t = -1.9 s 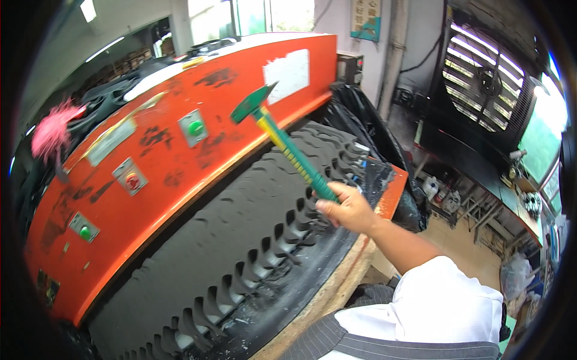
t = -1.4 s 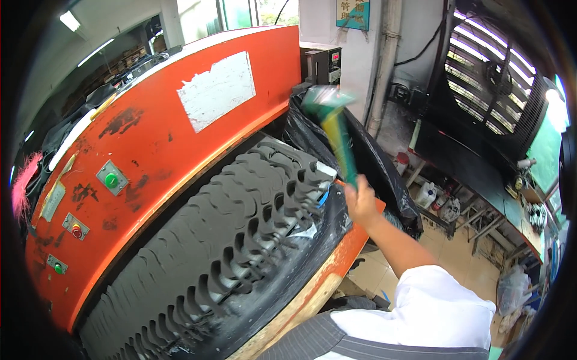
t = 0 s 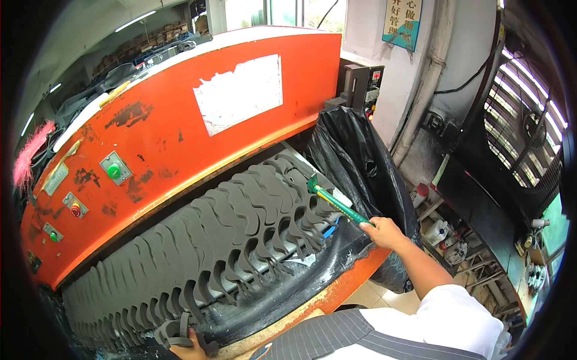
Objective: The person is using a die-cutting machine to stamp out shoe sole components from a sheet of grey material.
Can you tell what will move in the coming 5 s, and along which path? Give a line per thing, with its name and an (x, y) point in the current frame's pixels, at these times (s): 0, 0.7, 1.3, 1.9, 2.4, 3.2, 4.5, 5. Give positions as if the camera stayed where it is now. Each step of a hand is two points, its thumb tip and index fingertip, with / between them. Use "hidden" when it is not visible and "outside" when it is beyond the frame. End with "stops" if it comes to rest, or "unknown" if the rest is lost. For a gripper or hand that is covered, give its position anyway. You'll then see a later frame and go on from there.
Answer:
green and yellow hammer: (339, 204) (340, 200) (336, 216) (349, 137) (369, 189) (381, 181) (340, 260) (340, 260)
curved metal cutting die: (296, 176) (296, 176) (296, 176) (296, 176) (296, 176) (296, 176) (286, 174) (338, 163)
small bunch of grey foam cutouts: (179, 332) (256, 327) (272, 328) (275, 326) (275, 326) (271, 327) (270, 321) (252, 335)
left hand: (191, 329)/(177, 327) (271, 337)/(258, 324) (283, 333)/(269, 323) (281, 330)/(267, 322) (287, 330)/(269, 322) (271, 325)/(260, 322) (272, 322)/(258, 319) (260, 328)/(248, 326)
right hand: (362, 227)/(371, 231) (365, 222)/(371, 228) (349, 242)/(353, 239) (360, 167)/(354, 164) (369, 206)/(370, 210) (358, 218)/(361, 211) (284, 181)/(290, 176) (322, 175)/(334, 160)

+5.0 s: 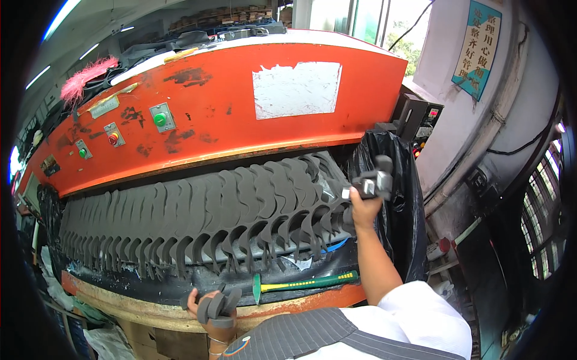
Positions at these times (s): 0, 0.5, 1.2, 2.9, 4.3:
curved metal cutting die: (368, 185) (260, 269) (169, 302) (195, 288) (195, 288)
small bunch of grey foam cutouts: (218, 307) (222, 291) hidden hidden hidden
left hand: (228, 304)/(219, 298) (246, 311)/(241, 288) (203, 317)/(196, 304) (317, 203)/(315, 199) (272, 183)/(257, 185)
right hand: (348, 191)/(365, 181) (272, 287)/(275, 254) (199, 327)/(190, 316) (334, 185)/(328, 180) (388, 161)/(377, 143)

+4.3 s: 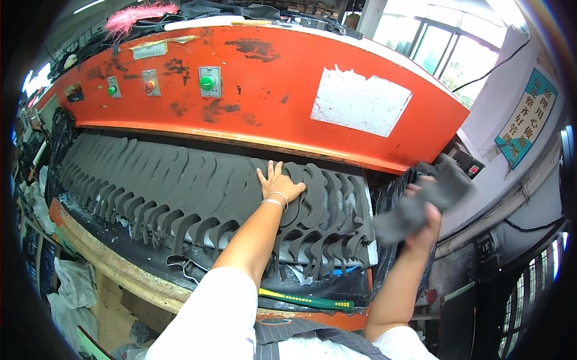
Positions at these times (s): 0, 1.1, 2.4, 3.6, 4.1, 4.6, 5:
large black plastic bag: (397, 202) (397, 202) (397, 202) (369, 251) (411, 264) (383, 265) (453, 282)
bunch of grey foam cutouts: (424, 202) (302, 191) (258, 188) (395, 307) (455, 298) hidden hidden
bunch of grey foam cutouts: (290, 196) (235, 183) (212, 216) (382, 245) hidden hidden hidden
left hand: (301, 186)/(284, 183) (245, 171)/(228, 166) (217, 208)/(211, 205) (395, 244)/(368, 228) (361, 320)/(358, 312) (386, 328)/(381, 317) (493, 240)/(492, 237)
right hand: (429, 209)/(423, 186) (296, 187)/(316, 180) (260, 165)/(257, 170) (410, 298)/(407, 303) (467, 302)/(481, 299) (390, 334)/(385, 341) unknown

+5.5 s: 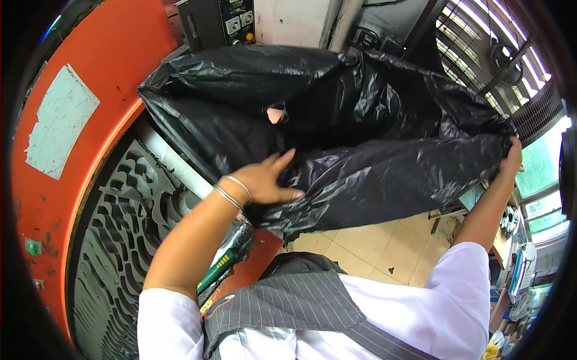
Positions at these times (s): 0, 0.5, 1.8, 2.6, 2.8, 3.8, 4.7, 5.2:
large black plastic bag: (325, 139) (289, 165) (251, 159) (274, 147) (287, 160) (184, 189) stops
stack of grey foam cutouts: hidden hidden (98, 251) (73, 262) (221, 137) hidden hidden hidden
stack of grey foam cutouts: hidden hidden hidden hidden hidden hidden (102, 285) (88, 307)
left hand: (306, 200)/(289, 150) (272, 241)/(270, 237) (102, 245)/(102, 252) (77, 265)/(67, 231) (209, 119)/(204, 123) (91, 285)/(89, 286) (87, 275)/(90, 281) (89, 305)/(84, 302)
right hand: (510, 136)/(507, 133) (416, 103)/(421, 85) (105, 257)/(112, 232) (259, 197)/(256, 199) (266, 223)/(262, 226) (92, 292)/(80, 271) (95, 283)/(90, 264) (91, 279)/(95, 268)

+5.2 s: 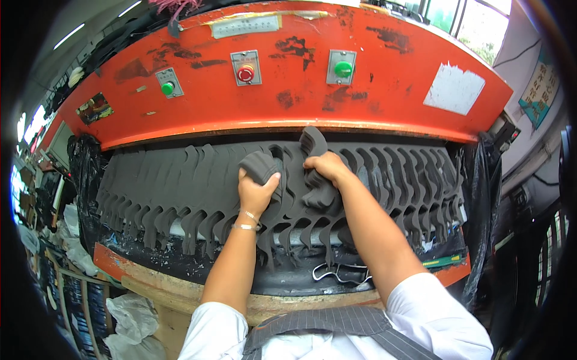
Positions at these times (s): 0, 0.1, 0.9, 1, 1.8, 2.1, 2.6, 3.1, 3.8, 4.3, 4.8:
large black plastic bag: (482, 207) (482, 207) (482, 207) (482, 207) (482, 207) (482, 207) (485, 232) (477, 197) stops
bunch of grey foam cutouts: (317, 169) (317, 170) (388, 212) (462, 211) (467, 232) (467, 262) hidden hidden hidden hidden hidden
stack of grey foam cutouts: (261, 171) (249, 189) (290, 164) (284, 175) (280, 164) (483, 192) (489, 213) hidden hidden hidden hidden
bunch of grey foam cutouts: hidden hidden hidden hidden hidden hidden hidden hidden (279, 175) (293, 179) (310, 172)
left hand: (275, 174)/(263, 164) (272, 193)/(260, 180) (303, 172)/(290, 169) (304, 172)/(290, 170) (290, 178)/(281, 161) (459, 226)/(479, 192) (500, 194)/(495, 201) (374, 249)/(375, 242) (122, 252)/(127, 247) (118, 166)/(116, 163) (132, 165)/(126, 163)
right hand: (307, 165)/(315, 164) (304, 166)/(314, 166) (394, 196)/(393, 189) (472, 201)/(469, 194) (455, 234)/(453, 230) (452, 234)/(448, 232) (454, 244)/(454, 241) (438, 210)/(435, 203) (260, 170)/(283, 160) (276, 160)/(290, 160) (296, 176)/(318, 163)

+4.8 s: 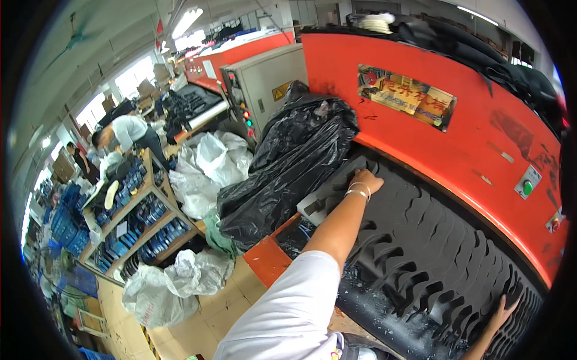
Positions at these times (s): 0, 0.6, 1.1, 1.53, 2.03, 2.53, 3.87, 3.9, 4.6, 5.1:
bunch of grey foam cutouts: (510, 295) hidden (519, 318) (492, 287) (491, 287) hidden (484, 282) (489, 287) hidden hidden
stack of grey foam cutouts: (361, 178) (378, 185) (363, 175) (337, 173) (380, 181) (380, 184) (393, 195) (392, 194) (389, 202) (385, 200)
left hand: (377, 181)/(361, 169) (392, 198)/(391, 183) (380, 179)/(368, 177) (352, 182)/(346, 169) (388, 182)/(385, 172) (391, 190)/(382, 184) (409, 192)/(400, 191) (408, 192)/(399, 191) (405, 201)/(402, 203) (403, 201)/(399, 204)

